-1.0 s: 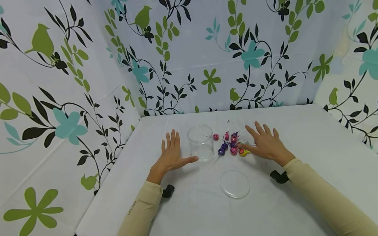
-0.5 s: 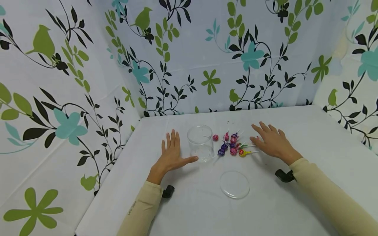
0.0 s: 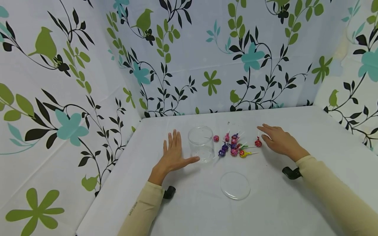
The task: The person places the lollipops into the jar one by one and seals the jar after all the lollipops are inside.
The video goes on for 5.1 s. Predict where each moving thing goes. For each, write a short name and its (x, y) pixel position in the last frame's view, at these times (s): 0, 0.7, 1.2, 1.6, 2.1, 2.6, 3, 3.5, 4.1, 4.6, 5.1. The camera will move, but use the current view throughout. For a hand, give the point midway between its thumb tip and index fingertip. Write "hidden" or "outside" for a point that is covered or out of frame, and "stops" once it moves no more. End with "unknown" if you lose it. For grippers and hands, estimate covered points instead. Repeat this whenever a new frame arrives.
red lollipop: (258, 143) (258, 143) (258, 145) (258, 146) (258, 144) (253, 139) (247, 134) (234, 131) (221, 130) (208, 133) (202, 135)
left hand: (186, 145) (188, 140) (190, 140) (192, 140) (193, 141) stops
right hand: (256, 132) (254, 139) (255, 142) (257, 145) (258, 145) (253, 141) (248, 137) (236, 133) (223, 132) (210, 134) (203, 136)

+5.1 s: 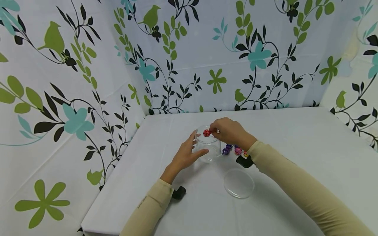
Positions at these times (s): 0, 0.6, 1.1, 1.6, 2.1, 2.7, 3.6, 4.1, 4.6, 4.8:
red lollipop: (207, 133) (204, 134) (208, 153) stops
pink lollipop: (238, 151) (238, 151) (238, 151) (238, 151) (238, 151) (238, 151) (238, 151) (239, 147) (238, 143) (237, 140)
right hand: (208, 134) (205, 135) (213, 130) (232, 133) (235, 142) (237, 147) (239, 152) (239, 149) (239, 146) (237, 143)

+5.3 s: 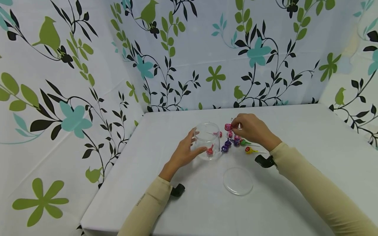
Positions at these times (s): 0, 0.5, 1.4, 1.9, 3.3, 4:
pink lollipop: (228, 127) (213, 125) (202, 130) (201, 132) (201, 146) (201, 146)
right hand: (229, 130) (214, 128) (203, 132) (202, 134) (204, 133) (224, 129)

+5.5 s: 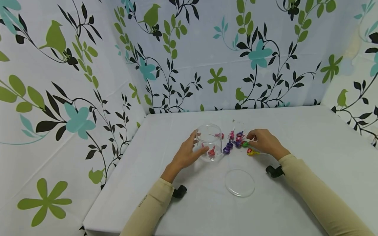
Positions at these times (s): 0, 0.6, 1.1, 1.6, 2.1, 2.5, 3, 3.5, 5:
green lollipop: (246, 144) (246, 144) (246, 144) (245, 142) (243, 137) (239, 128) (226, 123) (217, 123) (205, 129)
right hand: (244, 142) (246, 144) (246, 144) (246, 142) (244, 138) (241, 129) (228, 125) (219, 124) (206, 130)

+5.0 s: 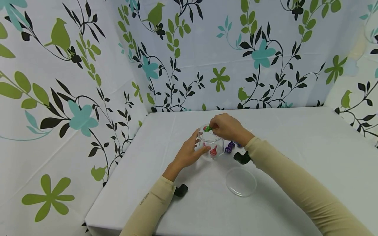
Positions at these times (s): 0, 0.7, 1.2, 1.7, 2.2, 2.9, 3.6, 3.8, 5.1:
green lollipop: (207, 128) (213, 150) (213, 151) (213, 150) (213, 151) hidden hidden (213, 151) hidden
yellow lollipop: (253, 152) (253, 152) (253, 152) (253, 152) (253, 152) (253, 152) (253, 152) (253, 152) (249, 139)
right hand: (208, 130) (223, 127) (240, 130) (248, 136) (251, 144) (252, 148) (251, 151) (251, 152) (249, 140)

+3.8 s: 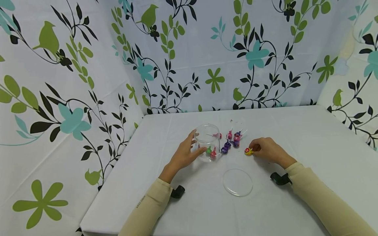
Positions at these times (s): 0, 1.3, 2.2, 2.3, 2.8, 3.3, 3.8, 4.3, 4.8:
yellow lollipop: (249, 151) (244, 139) (229, 127) (227, 127) (216, 127) (209, 129) (202, 145) stops
right hand: (247, 151) (244, 140) (229, 128) (227, 128) (217, 127) (210, 129) (210, 128) (225, 130) (229, 133)

